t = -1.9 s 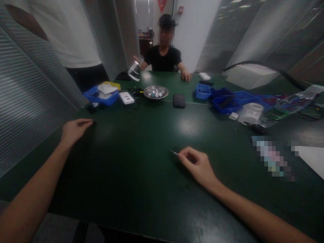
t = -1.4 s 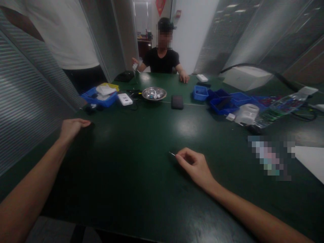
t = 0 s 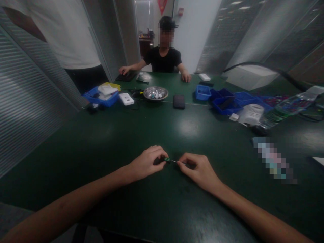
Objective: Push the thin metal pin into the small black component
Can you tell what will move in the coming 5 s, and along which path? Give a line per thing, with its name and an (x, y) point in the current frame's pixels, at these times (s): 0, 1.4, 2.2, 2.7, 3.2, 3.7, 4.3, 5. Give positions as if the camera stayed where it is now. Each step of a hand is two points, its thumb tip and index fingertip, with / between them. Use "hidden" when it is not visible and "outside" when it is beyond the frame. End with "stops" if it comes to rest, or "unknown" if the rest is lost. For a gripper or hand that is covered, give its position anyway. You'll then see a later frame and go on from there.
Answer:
small black component: (165, 159) (109, 124) (102, 123) (102, 123) (102, 123) (102, 123) (101, 123) (144, 143)
left hand: (165, 164)/(169, 160) (109, 125)/(110, 122) (90, 127)/(88, 125) (94, 124)/(92, 119) (98, 124)/(97, 119) (102, 124)/(100, 121) (102, 124)/(99, 121) (144, 146)/(144, 144)

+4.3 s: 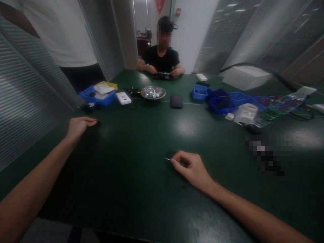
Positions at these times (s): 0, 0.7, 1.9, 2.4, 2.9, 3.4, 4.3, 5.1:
small black component: (97, 122) (141, 142) (161, 159) (146, 148) (92, 123) stops
left hand: (97, 123)/(95, 120) (141, 145)/(141, 143) (161, 164)/(164, 160) (142, 150)/(149, 147) (89, 126)/(89, 121) (83, 128)/(78, 129) (92, 124)/(90, 121) (91, 124)/(88, 120)

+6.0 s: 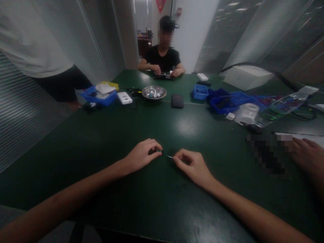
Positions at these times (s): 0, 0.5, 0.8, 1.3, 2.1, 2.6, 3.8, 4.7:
small black component: (159, 152) (159, 154) (160, 155) (162, 158) (94, 121) (94, 123) (94, 123) (126, 133)
thin metal pin: (170, 157) (168, 156) (168, 157) (164, 163) (167, 160) stops
left hand: (162, 155)/(162, 152) (156, 156)/(162, 151) (162, 159)/(165, 156) (164, 160)/(167, 157) (93, 125)/(93, 119) (85, 126)/(84, 125) (96, 123)/(92, 121) (124, 137)/(127, 135)
right hand: (174, 158)/(175, 163) (172, 157)/(173, 162) (171, 159)/(172, 163) (168, 163)/(168, 167) (171, 160)/(172, 165) stops

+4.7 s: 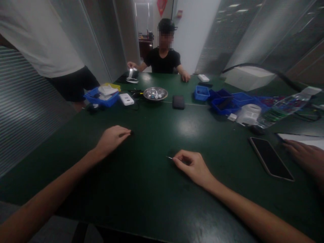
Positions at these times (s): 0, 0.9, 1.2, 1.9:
small black component: (131, 132) (162, 159) (163, 160) (115, 124)
left hand: (129, 137)/(132, 135) (166, 164)/(167, 161) (167, 165)/(169, 161) (114, 127)/(117, 123)

